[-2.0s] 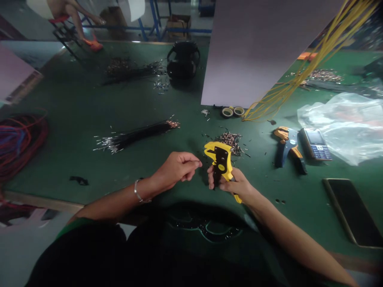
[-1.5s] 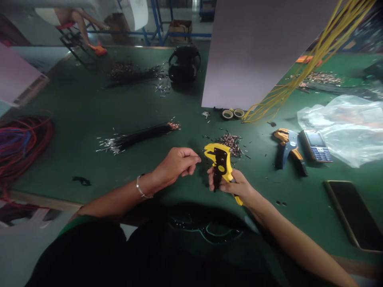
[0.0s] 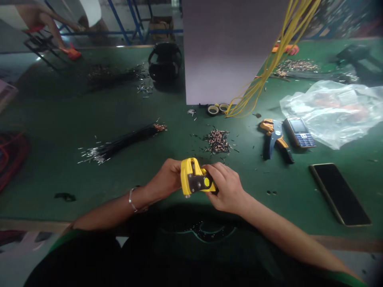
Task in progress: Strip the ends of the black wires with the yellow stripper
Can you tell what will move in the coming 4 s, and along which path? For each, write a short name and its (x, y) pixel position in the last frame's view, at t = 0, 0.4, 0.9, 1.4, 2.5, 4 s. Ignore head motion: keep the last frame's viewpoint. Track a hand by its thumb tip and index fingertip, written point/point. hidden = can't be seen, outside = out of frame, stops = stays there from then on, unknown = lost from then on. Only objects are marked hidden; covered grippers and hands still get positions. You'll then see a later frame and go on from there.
yellow wire stripper: (199, 181) (196, 183) (196, 183) (197, 183) (201, 170) (218, 155)
left hand: (201, 181)/(192, 186) (197, 176)/(187, 181) (197, 176)/(187, 182) (196, 178)/(189, 182) (196, 174)/(191, 174) (197, 156)/(205, 163)
right hand: (210, 187)/(202, 170) (209, 186)/(202, 166) (210, 187)/(201, 166) (210, 186)/(202, 173) (206, 181)/(205, 178) (210, 176)/(206, 167)

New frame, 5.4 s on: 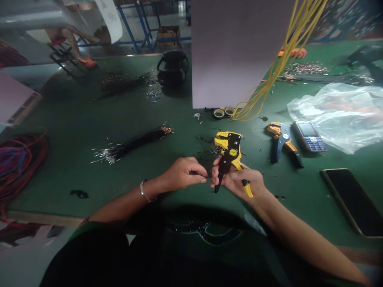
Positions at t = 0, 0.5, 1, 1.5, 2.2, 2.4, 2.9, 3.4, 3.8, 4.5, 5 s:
yellow wire stripper: (231, 154) (234, 153) (237, 150) (238, 151) (221, 164) (219, 168) (218, 172) (218, 172) (219, 173) (218, 174) (217, 176)
short black wire: (205, 176) (201, 168) (203, 174) (206, 173) (187, 152) (188, 155) (189, 159) stops
left hand: (207, 179)/(207, 180) (203, 168)/(200, 171) (206, 179)/(205, 178) (205, 175)/(207, 177) (186, 152)/(184, 155) (187, 155)/(185, 157) stops
right hand: (232, 178)/(217, 164) (233, 179)/(219, 164) (237, 176)/(222, 161) (238, 177)/(223, 162) (222, 193)/(208, 176) (222, 197)/(206, 180) (220, 201)/(205, 184) (219, 200)/(207, 186) (219, 200)/(209, 189) (217, 201)/(212, 193) (211, 198)/(211, 193)

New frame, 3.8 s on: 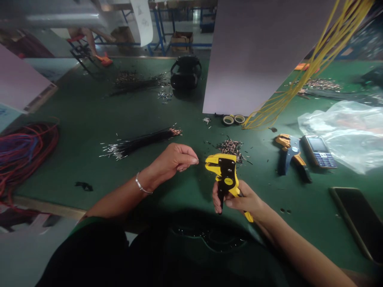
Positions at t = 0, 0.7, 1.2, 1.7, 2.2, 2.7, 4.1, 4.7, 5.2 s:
yellow wire stripper: (227, 179) (227, 180) (225, 182) (219, 183) (219, 181) (228, 174) (221, 181) stops
right hand: (227, 207)/(216, 194) (224, 207)/(218, 199) (218, 204)/(218, 199) (214, 203)/(214, 198) (213, 200)/(216, 196) (220, 199)/(219, 190) (218, 208)/(212, 196) (215, 203)/(215, 198) (213, 203)/(215, 196)

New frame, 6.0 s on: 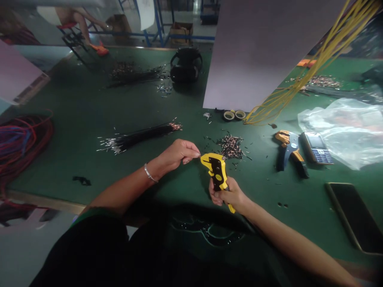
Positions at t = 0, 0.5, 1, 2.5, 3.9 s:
yellow wire stripper: (218, 175) (219, 176) (225, 172) (226, 173) (220, 173)

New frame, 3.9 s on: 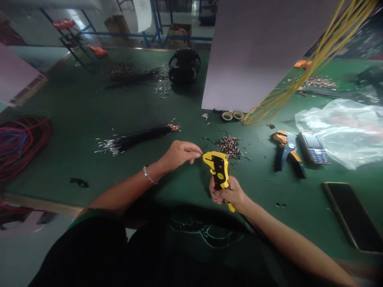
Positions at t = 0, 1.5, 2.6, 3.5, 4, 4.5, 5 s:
yellow wire stripper: (220, 174) (239, 153) (238, 154) (198, 171) (160, 175) (189, 172) (226, 157)
short black wire: (202, 155) (213, 170) (216, 175) (261, 132) (255, 183) (252, 215) (201, 158)
left hand: (201, 155)/(203, 155) (209, 173)/(213, 178) (213, 175)/(213, 183) (259, 130)/(261, 141) unknown
right hand: (215, 195)/(216, 188) (221, 173)/(222, 165) (218, 175)/(220, 173) (193, 178)/(190, 170) (175, 176)/(172, 163) (207, 174)/(202, 170) (235, 171)/(232, 153)

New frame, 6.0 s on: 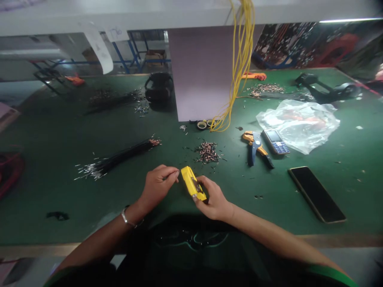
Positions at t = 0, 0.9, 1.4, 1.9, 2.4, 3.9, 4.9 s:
yellow wire stripper: (194, 185) (205, 172) (202, 176) (201, 178) (204, 177) (205, 184) (202, 185)
right hand: (197, 198)/(194, 183) (198, 189)/(196, 181) (196, 195)/(191, 182) (197, 197)/(190, 185) (205, 200)/(192, 188) (201, 207)/(201, 203) (198, 208)/(199, 203)

